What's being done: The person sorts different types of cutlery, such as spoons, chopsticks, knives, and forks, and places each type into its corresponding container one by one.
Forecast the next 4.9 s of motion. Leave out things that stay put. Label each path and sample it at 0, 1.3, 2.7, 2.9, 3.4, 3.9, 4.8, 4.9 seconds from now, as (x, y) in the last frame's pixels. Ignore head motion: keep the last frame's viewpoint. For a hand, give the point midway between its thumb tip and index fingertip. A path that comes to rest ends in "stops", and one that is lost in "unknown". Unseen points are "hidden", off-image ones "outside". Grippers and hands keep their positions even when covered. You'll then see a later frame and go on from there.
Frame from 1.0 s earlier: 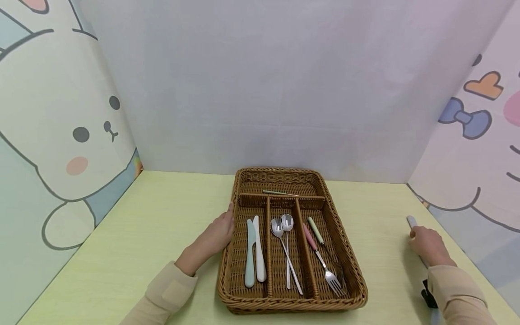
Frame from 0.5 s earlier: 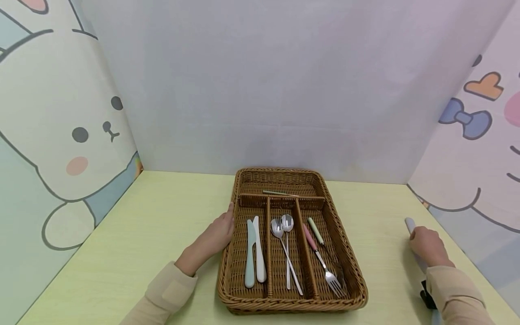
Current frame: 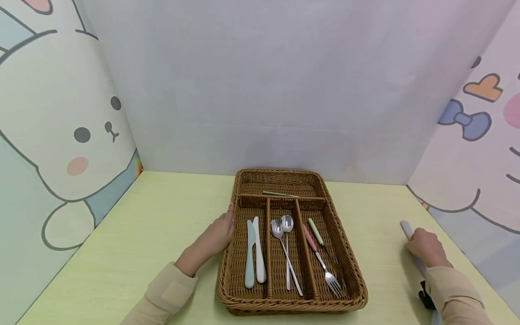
grey table knife: (416, 246) (381, 223) (319, 218) (308, 222) (284, 230) (265, 244) (262, 256) (263, 256)
right hand: (420, 249) (384, 228) (318, 221) (306, 223) (281, 234) (267, 249) (260, 265) (260, 265)

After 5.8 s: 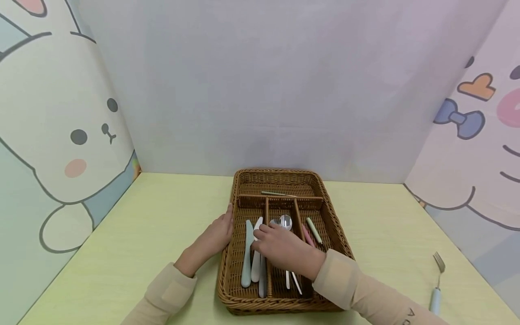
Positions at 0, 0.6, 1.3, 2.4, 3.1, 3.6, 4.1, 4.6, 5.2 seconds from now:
fork with light blue handle: (438, 286) (438, 286) (438, 286) (438, 286) (438, 286) (435, 288) (431, 284) (421, 277) (408, 265)
right hand: (262, 252) (285, 231) (336, 229) (406, 259) (438, 283) (440, 287) (438, 286) (430, 281) (422, 271)

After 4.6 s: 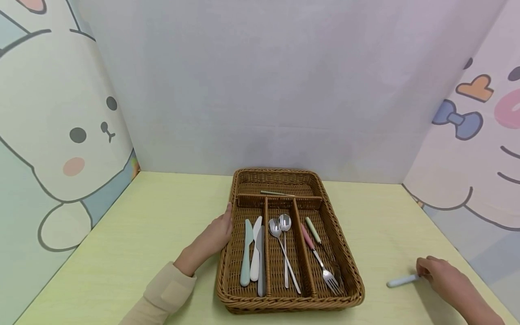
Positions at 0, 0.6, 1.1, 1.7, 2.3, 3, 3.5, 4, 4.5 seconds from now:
fork with light blue handle: (419, 275) (407, 263) (396, 248) (372, 236) (343, 230) (329, 232) (322, 241) (318, 245) (316, 245)
right hand: (428, 281) (420, 270) (407, 259) (381, 244) (351, 238) (334, 239) (325, 245) (322, 254) (316, 258)

